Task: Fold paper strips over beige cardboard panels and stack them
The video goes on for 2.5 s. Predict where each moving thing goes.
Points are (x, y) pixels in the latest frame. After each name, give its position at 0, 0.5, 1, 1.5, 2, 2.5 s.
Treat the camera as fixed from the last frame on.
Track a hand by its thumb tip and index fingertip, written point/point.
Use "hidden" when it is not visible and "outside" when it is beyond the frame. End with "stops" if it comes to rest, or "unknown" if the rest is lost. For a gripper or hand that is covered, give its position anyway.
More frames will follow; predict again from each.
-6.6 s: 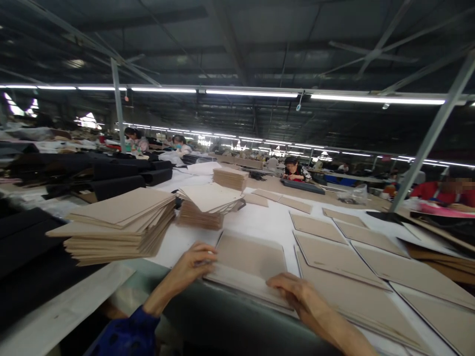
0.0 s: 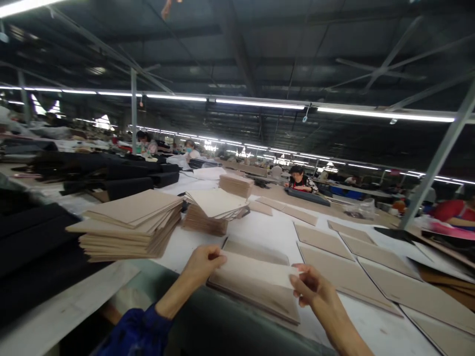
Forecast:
cream paper strip: (256, 270) (254, 282) (252, 284) (250, 287) stops
left hand: (227, 256)/(220, 264) (220, 264)/(215, 269) (221, 268)/(215, 270) stops
right hand: (291, 272)/(293, 274) (287, 285)/(286, 287) (285, 290)/(284, 294) (284, 295)/(282, 300) (287, 300)/(283, 306) (286, 300)/(283, 310)

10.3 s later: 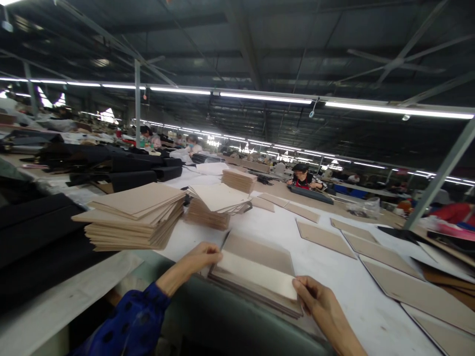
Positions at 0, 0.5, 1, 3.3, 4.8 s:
cream paper strip: (257, 274) (253, 260) (271, 266) (257, 278) (256, 283)
left hand: (224, 255)/(218, 261) (219, 246)/(212, 252) (235, 254)/(230, 256) (224, 258)/(219, 262) (223, 264)/(216, 266)
right hand: (294, 277)/(296, 294) (285, 257)/(287, 261) (314, 261)/(321, 293) (292, 275)/(292, 277) (291, 283)/(296, 277)

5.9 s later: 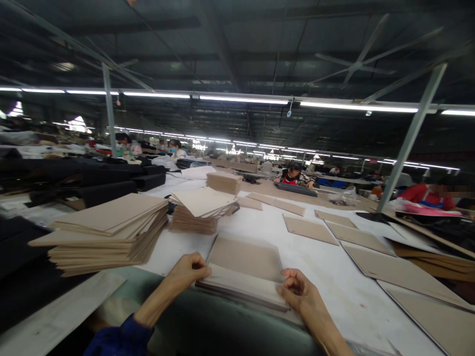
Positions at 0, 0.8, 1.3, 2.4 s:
cream paper strip: (245, 285) (245, 286) (244, 284) (257, 287)
left hand: (212, 268)/(205, 272) (211, 272)/(205, 273) (209, 273)/(209, 247) (243, 288)/(249, 267)

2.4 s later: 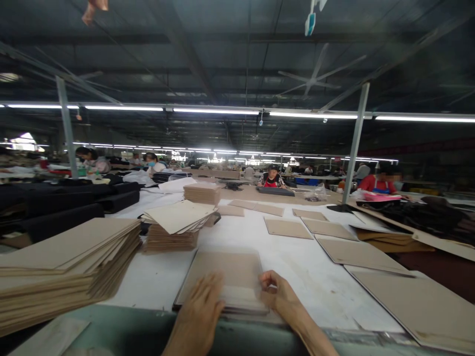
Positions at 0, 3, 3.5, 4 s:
beige cardboard panel: (422, 307) hidden (397, 239) hidden
left hand: (221, 301)/(226, 278) (203, 295)/(207, 274) unknown

